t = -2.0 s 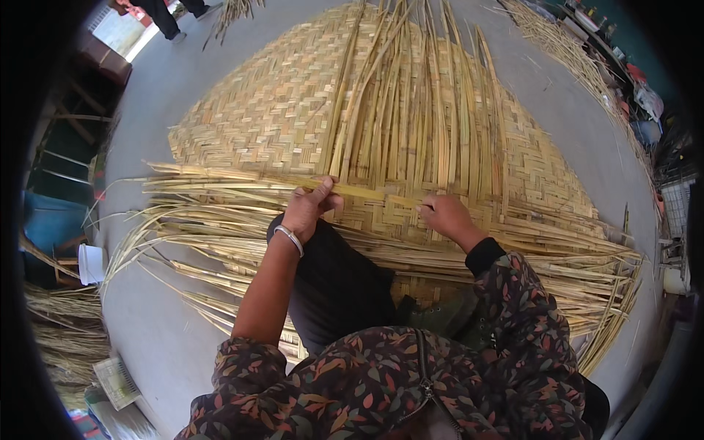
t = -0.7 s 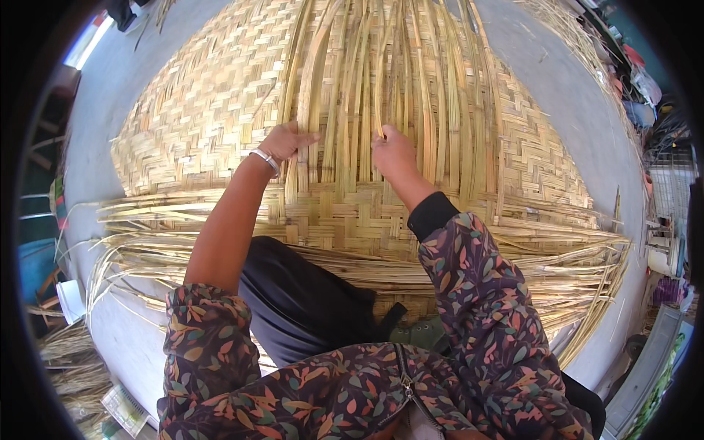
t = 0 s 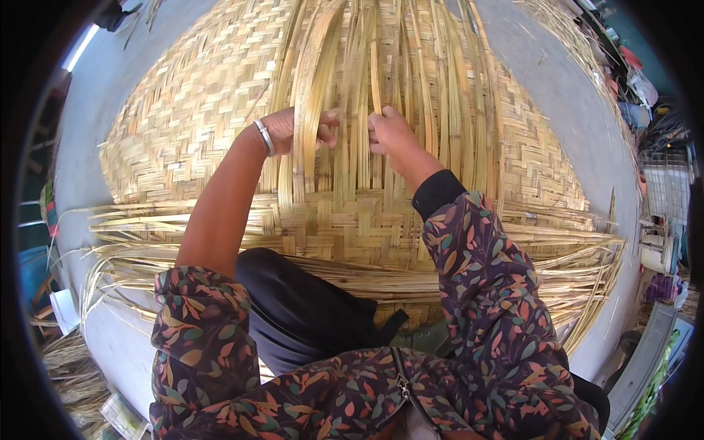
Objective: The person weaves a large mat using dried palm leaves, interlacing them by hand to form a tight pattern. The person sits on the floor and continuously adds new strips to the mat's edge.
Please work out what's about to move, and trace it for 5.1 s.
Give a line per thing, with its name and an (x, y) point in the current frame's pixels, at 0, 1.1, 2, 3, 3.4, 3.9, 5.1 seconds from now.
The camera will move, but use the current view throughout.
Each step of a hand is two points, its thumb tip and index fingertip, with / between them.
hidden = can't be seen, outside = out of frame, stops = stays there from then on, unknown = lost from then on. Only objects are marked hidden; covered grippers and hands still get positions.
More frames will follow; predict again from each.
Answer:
long dried palm strip: (376, 104) (347, 133) (340, 168) (338, 169) (354, 170) (357, 184) (312, 183)
left hand: (330, 120)/(338, 123) (270, 94)/(276, 91) (236, 161)/(241, 164) (198, 161)/(181, 164) (286, 162)/(271, 166) (292, 177)/(287, 170) (228, 187)/(228, 178)
right hand: (373, 115)/(373, 118) (374, 147)/(372, 154) (386, 170)/(392, 169) (383, 170)/(393, 169) (384, 171)/(388, 168) (379, 182)/(386, 182) (334, 191)/(331, 188)

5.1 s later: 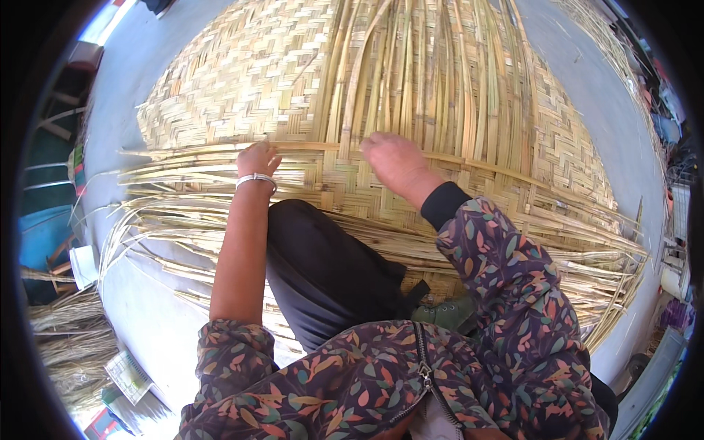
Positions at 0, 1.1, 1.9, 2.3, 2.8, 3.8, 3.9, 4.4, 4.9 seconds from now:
long dried palm strip: (354, 148) (384, 153) (381, 153) (385, 153) (386, 153) (460, 156) (455, 160) (430, 103) (417, 100)
left hand: (271, 147)/(272, 140) (325, 99)/(319, 108) (319, 101)/(320, 104) (299, 136)/(291, 138) (294, 142)/(291, 143) (445, 157)/(445, 148) (444, 162)/(437, 154) (431, 131)/(420, 124) (425, 124)/(424, 120)
right hand: (376, 156)/(373, 153) (330, 146)/(336, 144) (332, 150)/(328, 140) (335, 145)/(327, 138) (347, 173)/(333, 156) (533, 170)/(524, 163) (544, 164)/(538, 158) (491, 103)/(504, 86) (481, 113)/(479, 113)

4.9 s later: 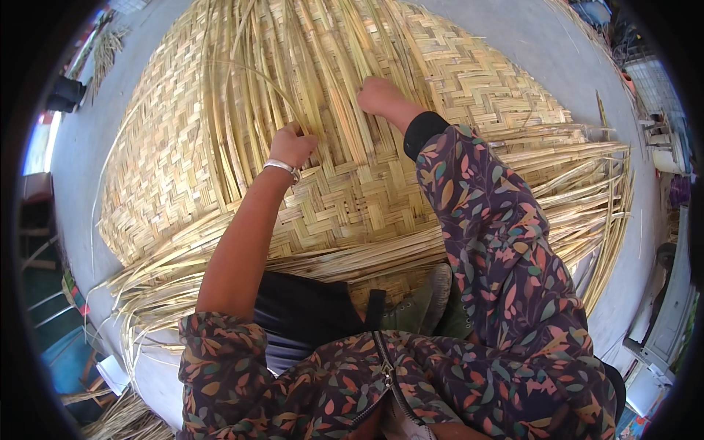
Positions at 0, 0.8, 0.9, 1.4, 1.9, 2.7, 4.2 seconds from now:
long dried palm strip: (295, 119) (300, 108) (296, 109) (321, 119) (347, 136) (361, 159) (371, 136)
left hand: (311, 137)/(311, 133) (310, 122)/(316, 121) (307, 127)/(314, 124) (328, 114)/(338, 123) (319, 119)/(331, 129) (316, 129)/(325, 140) (397, 123)/(392, 135)
right hand: (363, 96)/(364, 96) (362, 62)/(354, 78) (360, 44)/(348, 59) (330, 64)/(321, 75) (394, 103)/(392, 108) (410, 141)/(410, 149) (409, 87)/(407, 86)

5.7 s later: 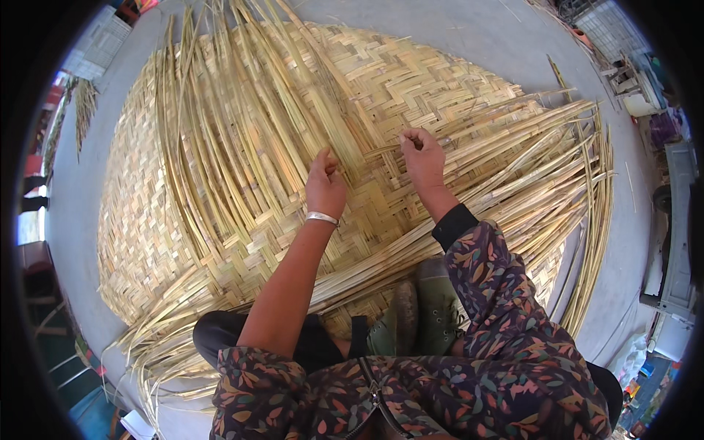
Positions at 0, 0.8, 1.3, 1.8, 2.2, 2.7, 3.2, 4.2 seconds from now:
long dried palm strip: (336, 167) (356, 168) (363, 164) (365, 163) (361, 162) (333, 170) stops
left hand: (337, 173)/(332, 152) (359, 197)/(349, 174) (360, 195)/(353, 174) (358, 198)/(352, 175) (356, 196)/(350, 175) (327, 289)/(316, 268) (330, 287)/(315, 263) (294, 269)/(291, 263)
right hand: (400, 136)/(402, 133) (376, 156)/(389, 152) (400, 166)/(393, 160) (402, 168)/(390, 162) (388, 156)/(381, 152) (452, 127)/(448, 125) (626, 104)/(611, 77) (558, 290)/(555, 294)

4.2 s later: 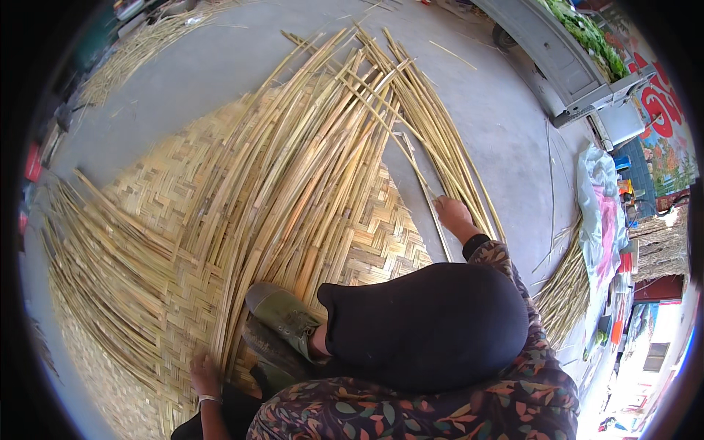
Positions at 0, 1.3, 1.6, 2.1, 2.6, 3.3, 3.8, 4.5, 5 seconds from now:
long pale dried palm strip: (431, 207) (47, 260) hidden (102, 391) (159, 377) (156, 347) (145, 335) (158, 335) (156, 337)
left hand: (206, 359)/(205, 356) (99, 287)/(103, 296) unknown

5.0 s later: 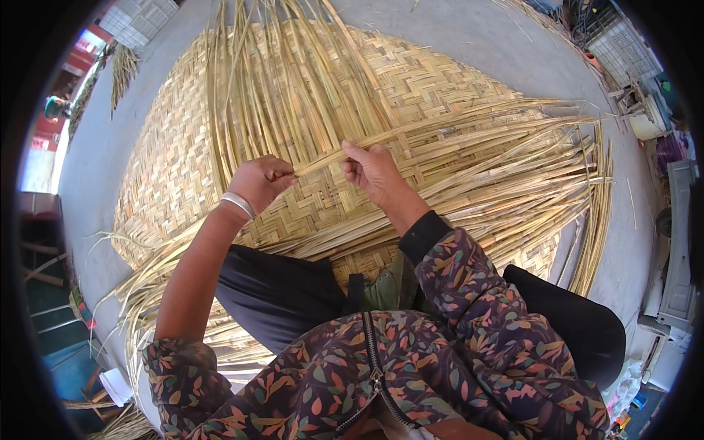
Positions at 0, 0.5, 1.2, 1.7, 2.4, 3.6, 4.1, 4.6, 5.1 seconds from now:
long pale dried palm strip: (316, 164) (318, 175) (313, 176) (305, 168) (306, 159) (327, 193) (300, 104) (278, 95) (278, 96)
left hand: (293, 179)/(290, 174) (296, 190)/(294, 190) (288, 190)/(280, 190) (282, 191)/(277, 189) (284, 173)/(274, 177) (293, 208)/(306, 193) (308, 143)/(304, 136) (295, 118)/(298, 119) (301, 119)/(304, 124)
right hand: (346, 144)/(345, 152) (344, 148)/(345, 153) (352, 149)/(346, 158) (339, 137)/(337, 139) (377, 119)/(369, 119) (373, 61)/(375, 54) (344, 88)/(351, 86) (340, 100)/(341, 101) (331, 100)/(336, 99)

